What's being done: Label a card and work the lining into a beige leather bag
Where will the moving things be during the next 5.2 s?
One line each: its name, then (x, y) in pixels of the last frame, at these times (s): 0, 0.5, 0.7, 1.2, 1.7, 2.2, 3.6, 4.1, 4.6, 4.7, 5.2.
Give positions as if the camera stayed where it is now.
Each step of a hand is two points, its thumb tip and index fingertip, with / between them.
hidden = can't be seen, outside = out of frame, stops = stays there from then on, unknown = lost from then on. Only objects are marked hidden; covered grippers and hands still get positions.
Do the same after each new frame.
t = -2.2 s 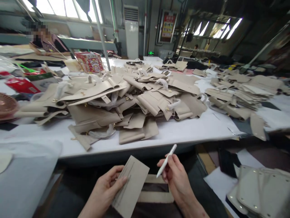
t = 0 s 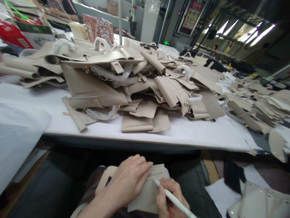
white pen: (175, 200) (174, 199) (174, 199) (173, 199) (173, 198) (174, 198) (143, 216) (146, 215) (149, 213) (149, 213) (152, 212)
left hand: (149, 172)/(153, 169) (149, 171)/(153, 168) (148, 171)/(153, 168) (148, 171)/(153, 168) (149, 171)/(153, 168) (149, 171)/(154, 168) (131, 202)/(138, 172) stops
right hand: (161, 187)/(160, 189) (162, 187)/(160, 188) (161, 187)/(160, 188) (163, 187)/(160, 188) (162, 187)/(160, 188) (163, 186)/(160, 188) (148, 214)/(139, 214) (150, 212)/(142, 212) (153, 210)/(145, 211) (153, 210)/(146, 210) (155, 208)/(148, 208)

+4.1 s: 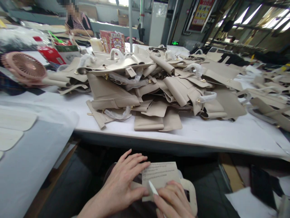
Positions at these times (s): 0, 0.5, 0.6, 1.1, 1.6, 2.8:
white pen: (159, 202) (162, 202) (163, 201) (165, 201) (169, 201) (177, 201)
right hand: (164, 201)/(156, 199) (166, 201)/(159, 199) (167, 200)/(159, 199) (168, 198)/(161, 197) (172, 197)/(164, 197) (180, 197)/(172, 195)

